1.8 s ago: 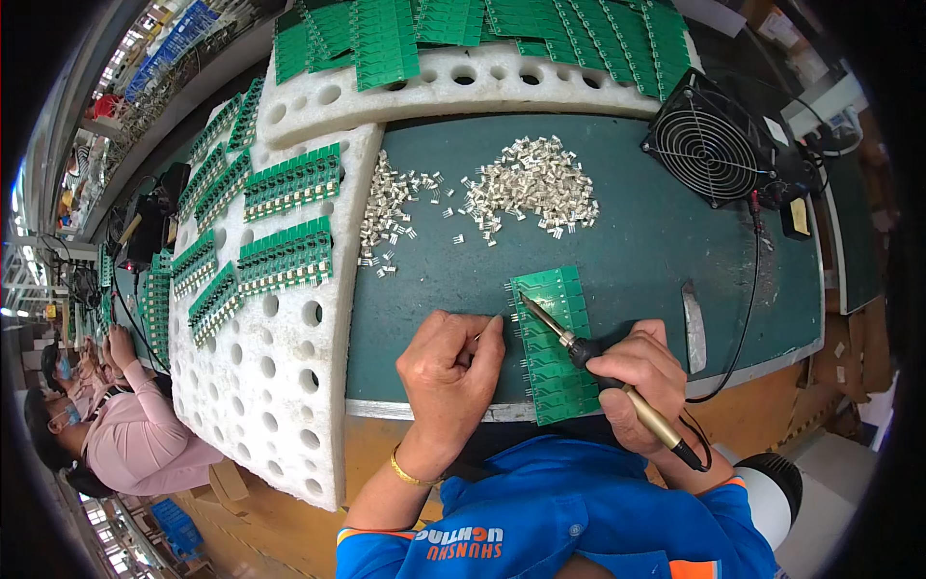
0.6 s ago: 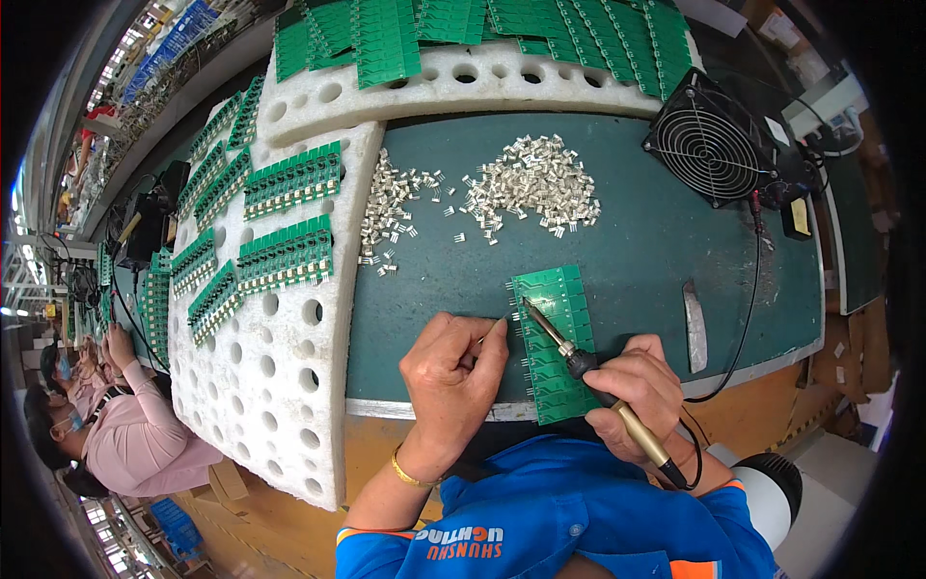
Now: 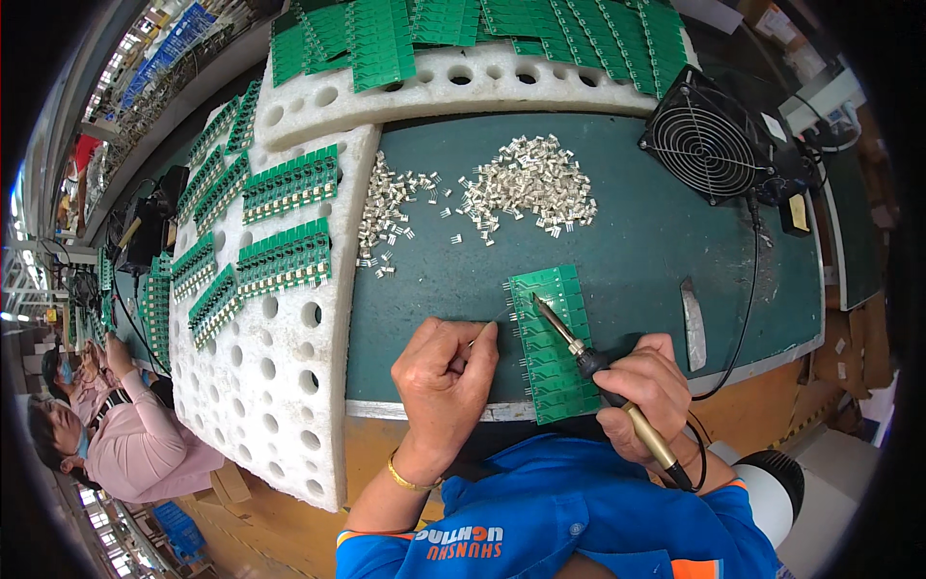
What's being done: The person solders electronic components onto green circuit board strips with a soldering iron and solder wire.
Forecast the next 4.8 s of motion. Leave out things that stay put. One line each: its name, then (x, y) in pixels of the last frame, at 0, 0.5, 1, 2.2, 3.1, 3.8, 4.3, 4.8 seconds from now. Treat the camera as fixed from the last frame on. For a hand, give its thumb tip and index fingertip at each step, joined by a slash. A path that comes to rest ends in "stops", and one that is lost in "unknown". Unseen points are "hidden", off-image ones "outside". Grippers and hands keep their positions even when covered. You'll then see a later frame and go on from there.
thin solder wire: (479, 337) (476, 326) (485, 329) (493, 336) (494, 337) stops
left hand: (488, 329)/(483, 336) (468, 333)/(467, 338) (487, 335)/(482, 340) (493, 336)/(487, 343) (494, 336)/(491, 344) (495, 343)/(495, 348) stops
right hand: (585, 420)/(603, 376) (607, 429)/(608, 382) (602, 416)/(603, 382) (595, 413)/(598, 379) unknown

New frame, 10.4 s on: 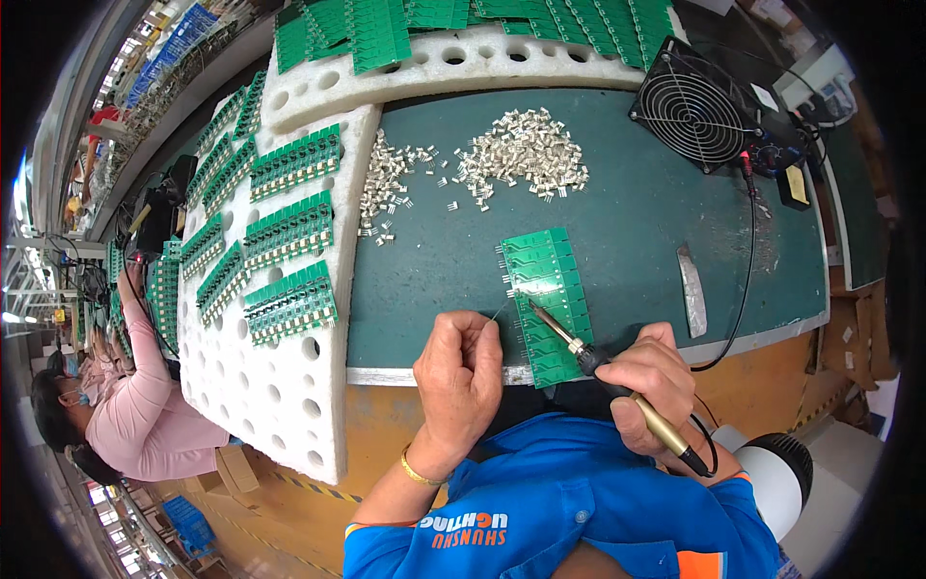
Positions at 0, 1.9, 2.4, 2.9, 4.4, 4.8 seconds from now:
soldering iron with gold handle: (616, 385) hidden (614, 395) (613, 397) (606, 407) (606, 408)
thin solder wire: (493, 316) (510, 336) stops
left hand: (488, 323)/(479, 326) (506, 340)/(500, 347) stops

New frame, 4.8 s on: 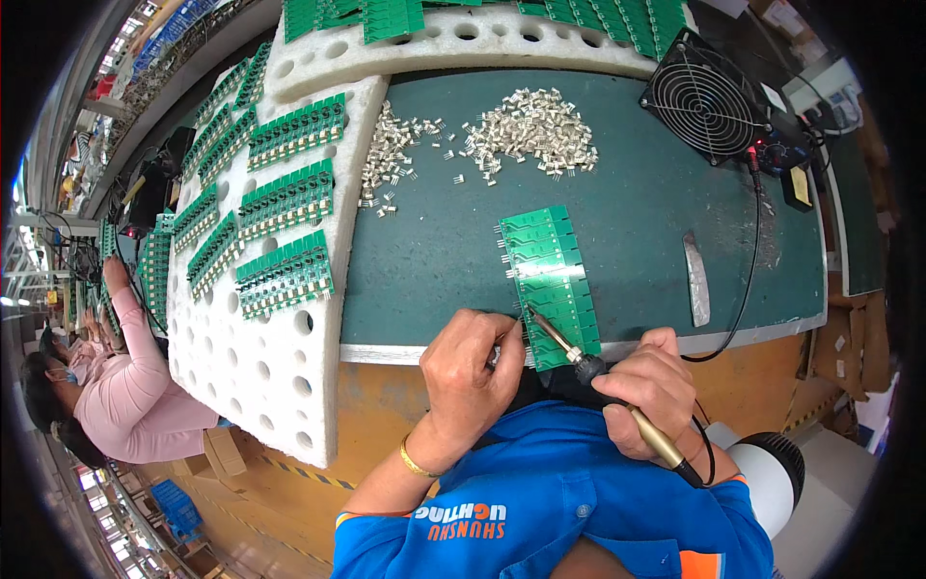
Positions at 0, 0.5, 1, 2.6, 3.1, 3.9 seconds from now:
left hand: (509, 323)/(506, 331) (503, 327)/(499, 335) (496, 336)/(487, 340) (508, 337)/(505, 341) stops

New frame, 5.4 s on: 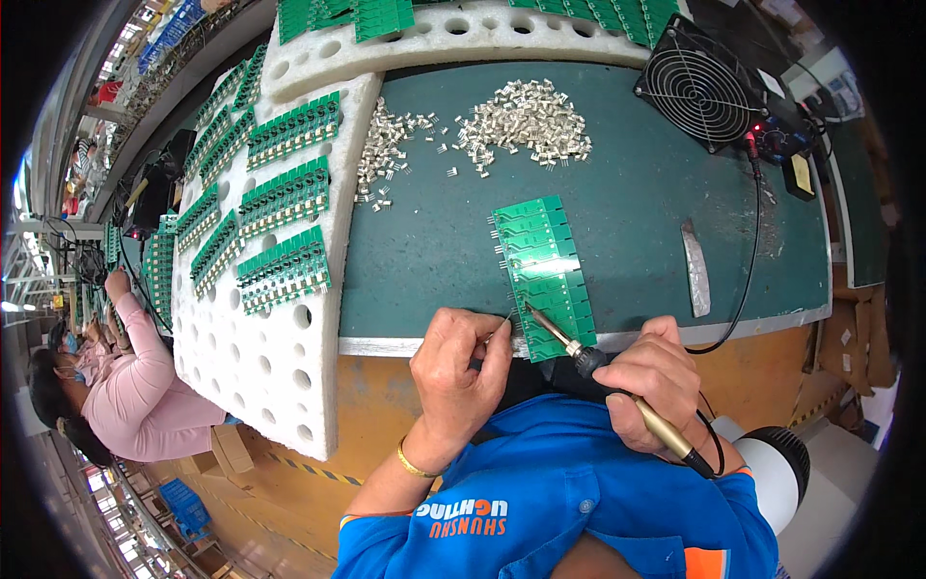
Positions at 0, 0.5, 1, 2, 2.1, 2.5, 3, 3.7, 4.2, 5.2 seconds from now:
soldering iron with gold handle: (616, 386) (617, 386) (627, 396) (617, 399) (616, 399) (616, 398) (614, 401) (614, 402) (609, 408) (607, 415)
thin solder wire: (508, 317) (508, 318) (495, 327) (511, 335) stops
left hand: (500, 324)/(496, 330) (500, 325)/(496, 329) (491, 336)/(484, 341) (503, 343)/(500, 347) stops
right hand: (600, 395)/(603, 374) (600, 394)/(604, 374) (613, 402)/(618, 384) (602, 407)/(605, 389) (602, 407)/(605, 389) (601, 406)/(604, 388) (600, 409)/(604, 389) (598, 413)/(603, 389) (584, 419)/(599, 397) (581, 429)/(596, 403)

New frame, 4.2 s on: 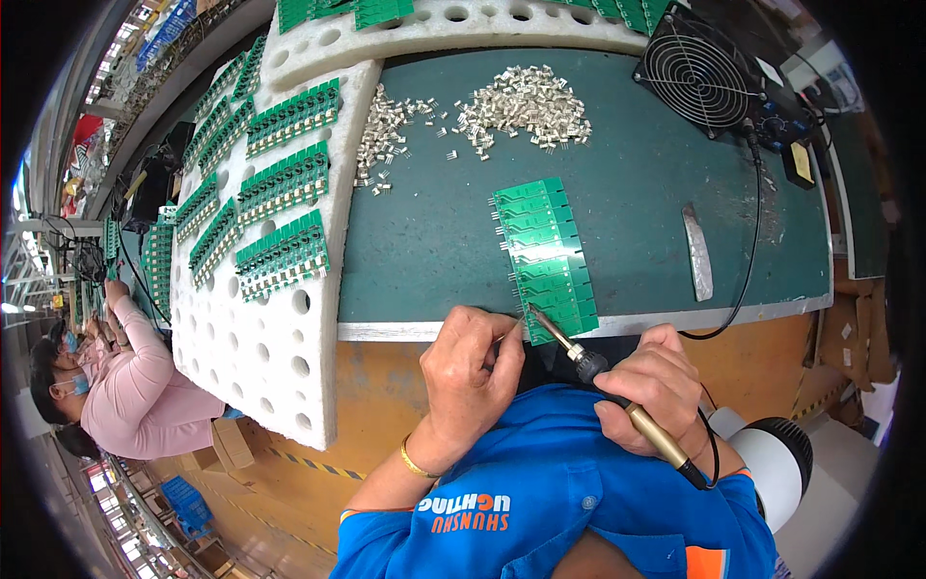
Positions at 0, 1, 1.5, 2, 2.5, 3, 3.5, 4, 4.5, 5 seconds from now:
soldering iron with gold handle: (613, 392) (611, 399) (617, 404) (616, 404) (616, 404) (612, 403) (612, 406) stops
right hand: (589, 405)/(603, 380) (586, 415)/(600, 387) (593, 423)/(607, 390) (593, 420)/(605, 389) (591, 416)/(604, 390) (589, 417)/(602, 388) (591, 418)/(602, 392) (590, 419)/(602, 392) (589, 420)/(599, 395) (590, 425)/(600, 401)

